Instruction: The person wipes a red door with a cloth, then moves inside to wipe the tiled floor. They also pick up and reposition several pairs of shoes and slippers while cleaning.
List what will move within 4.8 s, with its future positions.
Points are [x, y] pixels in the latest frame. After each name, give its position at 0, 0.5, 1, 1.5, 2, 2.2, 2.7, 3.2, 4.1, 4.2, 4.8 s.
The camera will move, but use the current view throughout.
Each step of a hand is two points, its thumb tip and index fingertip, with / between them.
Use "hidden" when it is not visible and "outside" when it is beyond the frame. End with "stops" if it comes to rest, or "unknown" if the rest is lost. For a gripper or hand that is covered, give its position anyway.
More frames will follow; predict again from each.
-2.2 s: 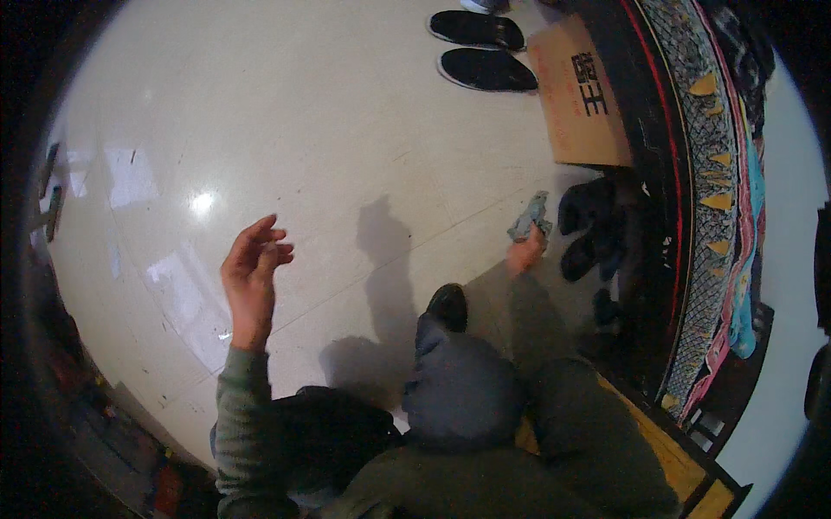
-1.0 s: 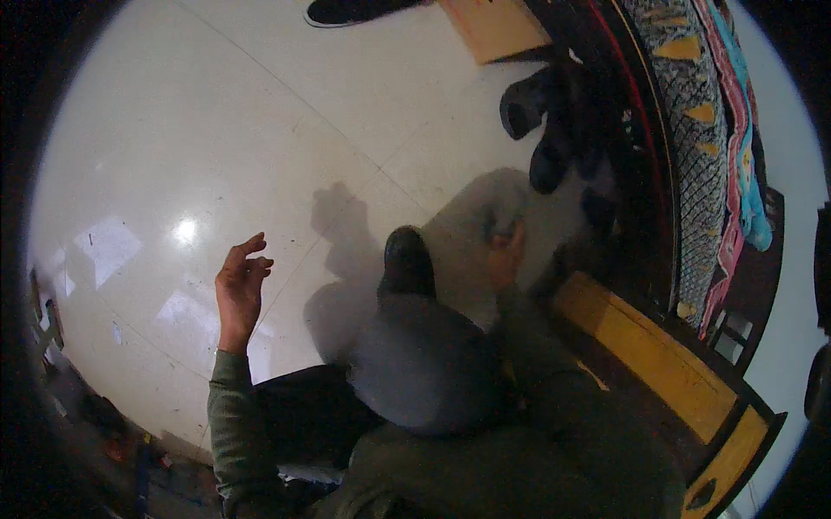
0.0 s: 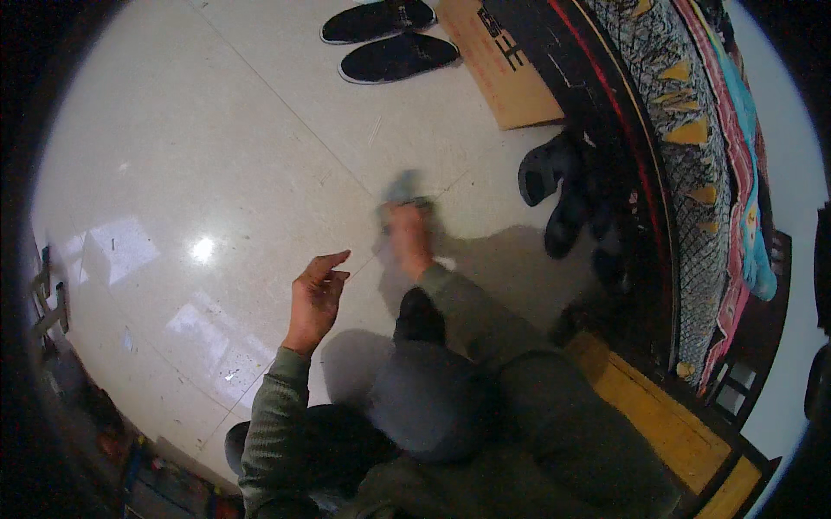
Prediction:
green cleaning cloth: [406, 197] [469, 155] [491, 144] [493, 127] [492, 104] [336, 153] [319, 191] stops
pair of black slip-on shoes: [390, 42] [390, 42] [390, 42] [390, 42] [390, 42] [390, 42] [390, 42] [373, 41] [437, 187] [441, 197] [405, 100]
left hand: [342, 277]/[347, 256] [250, 304]/[252, 289] [323, 308]/[328, 294] [271, 317]/[275, 304] [271, 309]/[274, 294] [290, 307]/[294, 291] [286, 311]/[288, 297] [297, 341]/[294, 327] [274, 302]/[279, 286] [275, 306]/[279, 289] [274, 321]/[273, 305]
right hand: [391, 225]/[386, 210] [449, 184]/[451, 164] [465, 167]/[465, 153] [475, 148]/[481, 124] [477, 122]/[478, 106] [351, 177]/[337, 166] [413, 59]/[427, 30] [372, 43]/[385, 30] [460, 180]/[445, 175] [461, 188]/[449, 190] [434, 102]/[435, 72]

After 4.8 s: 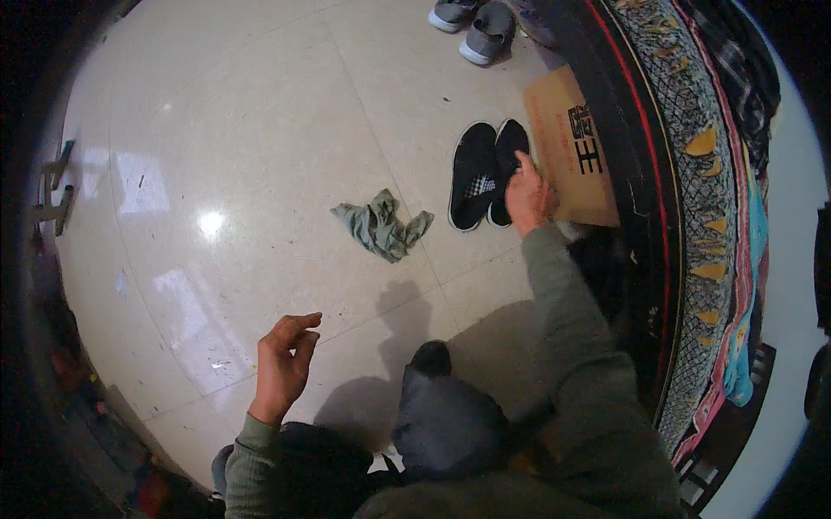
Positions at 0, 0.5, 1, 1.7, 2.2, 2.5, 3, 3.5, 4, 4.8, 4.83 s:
green cleaning cloth: [380, 227] [380, 227] [380, 227] [380, 227] [380, 227] [380, 227] [380, 227] [380, 227] [380, 227] [524, 41] [535, 44]
gray sneaker with white sole: [488, 34] [488, 34] [488, 34] [496, 29] [496, 35] [475, 11] outside outside stops
gray sneaker with white sole: [456, 12] [456, 12] [456, 12] [456, 12] outside outside outside outside hidden hidden hidden
left hand: [313, 333]/[318, 318] [310, 324]/[315, 308] [337, 301]/[337, 272] [348, 197]/[319, 137] [353, 200]/[322, 137] [354, 200]/[322, 140] [359, 199]/[327, 136] [349, 203]/[318, 138] [347, 204]/[318, 136] stops
right hand: [510, 180]/[520, 154] [581, 208]/[579, 186] [493, 183]/[497, 161] [487, 58]/[497, 22] [458, 33]/[471, 14] [443, 1]/outside outside [420, 41]/[416, 33] [473, 223]/[493, 188] [521, 60]/[529, 46] [530, 63]/[541, 52]

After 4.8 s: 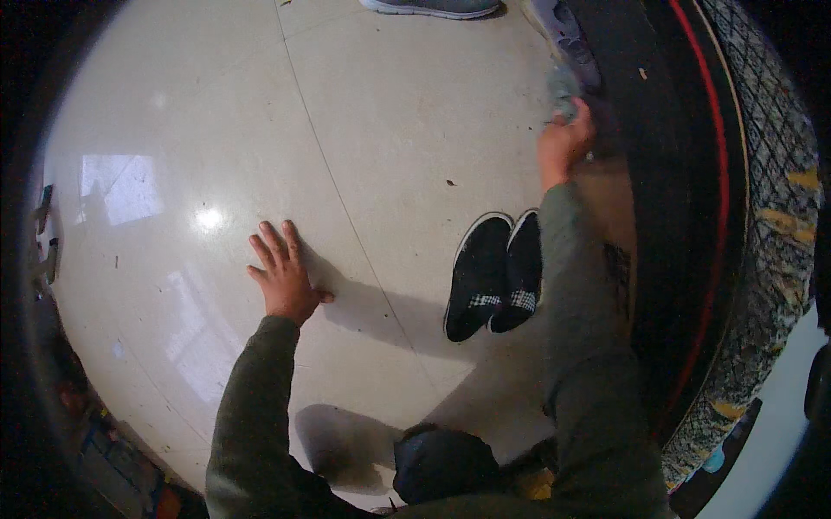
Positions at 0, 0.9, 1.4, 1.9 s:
green cleaning cloth: [562, 93] [413, 112] [384, 95] [466, 132]
right hand: [552, 118]/[567, 103] [450, 114]/[432, 102] [376, 172]/[363, 160] [405, 164]/[426, 123]

